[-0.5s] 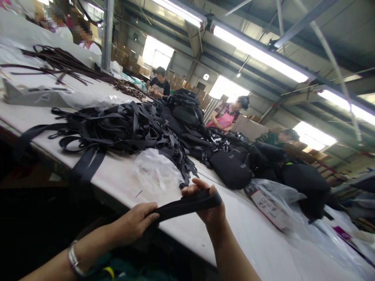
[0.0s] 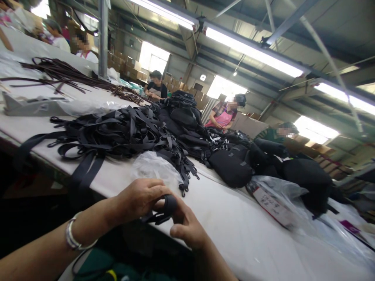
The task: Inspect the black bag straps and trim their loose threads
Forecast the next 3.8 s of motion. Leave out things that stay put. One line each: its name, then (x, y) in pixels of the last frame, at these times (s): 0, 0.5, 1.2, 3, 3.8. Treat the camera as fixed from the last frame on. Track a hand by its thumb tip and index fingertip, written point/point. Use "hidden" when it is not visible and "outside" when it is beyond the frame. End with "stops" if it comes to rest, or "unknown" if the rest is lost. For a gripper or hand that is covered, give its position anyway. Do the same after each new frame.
black webbing strap with hooks: (165, 209) (172, 210) (166, 210) (183, 223) (176, 221)
white plastic tie: hidden hidden hidden (184, 204) (181, 229)
left hand: (163, 197)/(170, 196) (166, 207)/(170, 207) (170, 214)/(170, 221) unknown
right hand: (177, 227)/(167, 192) (179, 198)/(184, 186) (176, 210)/(175, 195) (184, 209)/(183, 217) (183, 231)/(176, 233)

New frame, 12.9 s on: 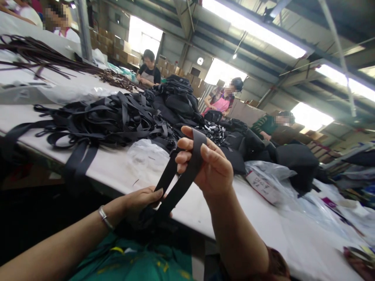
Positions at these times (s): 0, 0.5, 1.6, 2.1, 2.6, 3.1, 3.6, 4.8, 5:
black webbing strap with hooks: (178, 181) (176, 184) (177, 188) (178, 183) (145, 201) (167, 194) (167, 185) (171, 191) (173, 194)
right hand: (204, 147)/(190, 131) (228, 146)/(216, 148) (257, 134)/(246, 130) (236, 174)/(230, 185) (199, 224)/(200, 225) (160, 226)/(151, 210) (182, 177)/(185, 164) (190, 169)/(193, 159) (199, 172)/(199, 164)

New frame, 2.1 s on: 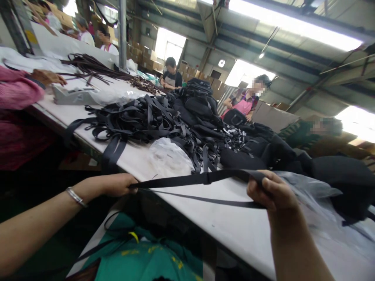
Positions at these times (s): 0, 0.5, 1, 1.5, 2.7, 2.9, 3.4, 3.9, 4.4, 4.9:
black webbing strap with hooks: (196, 180) (164, 193) (186, 188) (185, 181) (188, 188) (190, 191) (179, 198) (189, 196) (188, 200) (184, 197)
right hand: (261, 179)/(253, 189) (215, 225)/(215, 227) (178, 217)/(170, 201) (201, 174)/(203, 163) (208, 168)/(212, 159) (217, 172)/(217, 165) (199, 196)/(204, 179) (197, 183)/(196, 177) (195, 190)/(191, 185) (189, 183)/(189, 179)

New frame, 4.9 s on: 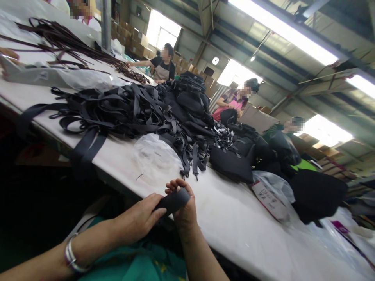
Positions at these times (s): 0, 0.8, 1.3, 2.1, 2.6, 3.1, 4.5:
black webbing strap with hooks: (171, 203) (163, 216) (162, 209) (133, 193) (136, 192) (132, 186) (172, 206)
left hand: (166, 209)/(166, 209) (167, 207)/(163, 220) (163, 206)/(159, 220) (130, 194)/(131, 206) (133, 196)/(133, 206) (129, 189)/(130, 195) (176, 207)/(172, 206)
right hand: (178, 187)/(178, 182) (170, 193)/(174, 183) (175, 189)/(175, 179) (155, 158)/(154, 157) (155, 160)/(157, 159) (166, 160)/(165, 163) (179, 214)/(174, 220)

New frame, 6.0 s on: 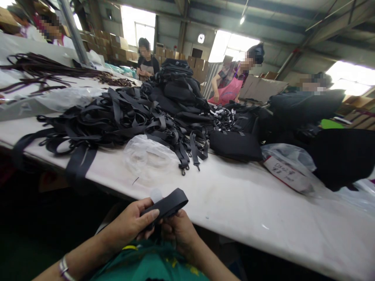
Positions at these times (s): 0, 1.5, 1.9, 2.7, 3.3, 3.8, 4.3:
black webbing strap with hooks: (164, 208) (157, 211) (157, 212) (155, 216) (156, 220) (154, 221) (160, 232)
white plastic tie: (156, 196) (156, 211) (155, 214) (156, 214) (156, 212) (156, 218) (158, 226)
left hand: (161, 211)/(160, 214) (156, 213)/(159, 219) (156, 215)/(162, 217) (154, 216)/(158, 220) (150, 217)/(153, 222) (152, 219)/(156, 223) (153, 234)/(149, 243)
right hand: (164, 213)/(162, 222) (158, 214)/(154, 204) (155, 213)/(153, 206) (156, 213)/(155, 209) (157, 212)/(156, 212) (159, 209)/(154, 213) (162, 206)/(159, 207)

